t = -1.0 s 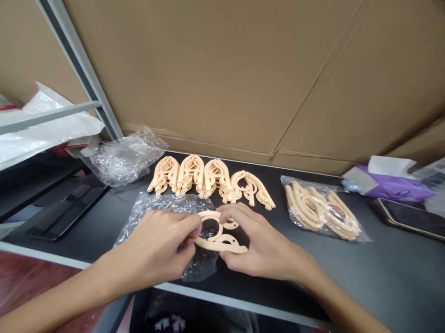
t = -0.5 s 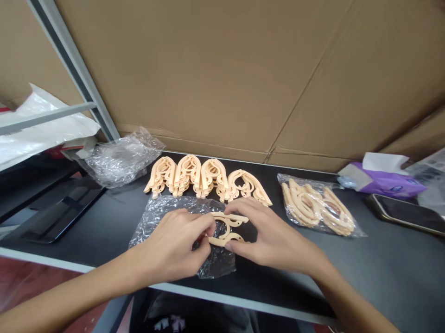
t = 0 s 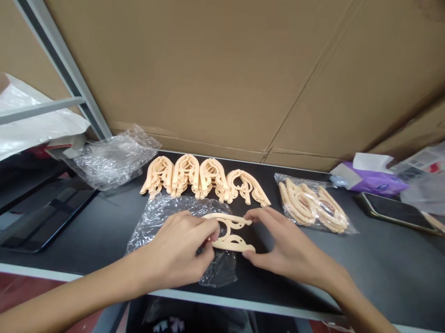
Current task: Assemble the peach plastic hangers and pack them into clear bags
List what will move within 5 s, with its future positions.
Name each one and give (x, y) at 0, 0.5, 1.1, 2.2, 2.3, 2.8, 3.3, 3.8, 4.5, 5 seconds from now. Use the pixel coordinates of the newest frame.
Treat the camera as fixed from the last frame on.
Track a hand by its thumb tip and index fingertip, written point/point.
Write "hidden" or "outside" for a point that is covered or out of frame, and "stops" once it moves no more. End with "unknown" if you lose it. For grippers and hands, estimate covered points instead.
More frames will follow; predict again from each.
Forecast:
peach folding plastic hanger: (224, 232) (193, 224) (201, 233) (203, 234) (200, 232) (200, 229) (198, 226) stops
clear plastic bag: (182, 240) (180, 247) (197, 256) (211, 267) (212, 266) (216, 258) (214, 250) stops
peach folding plastic hanger: (245, 185) (245, 185) (245, 185) (245, 185) (245, 185) (245, 185) (245, 185) (246, 183) (248, 180) (263, 180)
left hand: (203, 242)/(207, 246) (215, 253)/(219, 257) (217, 259)/(217, 232) (195, 277)/(213, 219) (197, 278)/(215, 218) (195, 279)/(216, 218) (194, 269)/(213, 217) (194, 267)/(213, 217) (195, 260)/(213, 215) (196, 253)/(214, 214)
right hand: (252, 248)/(243, 223) (229, 243)/(219, 235) (224, 244)/(218, 232) (231, 249)/(232, 223) (228, 245)/(229, 218) (235, 229)/(232, 216) (264, 195)/(261, 190) (259, 193)/(259, 190) (267, 188)/(269, 187) (269, 188)/(269, 185)

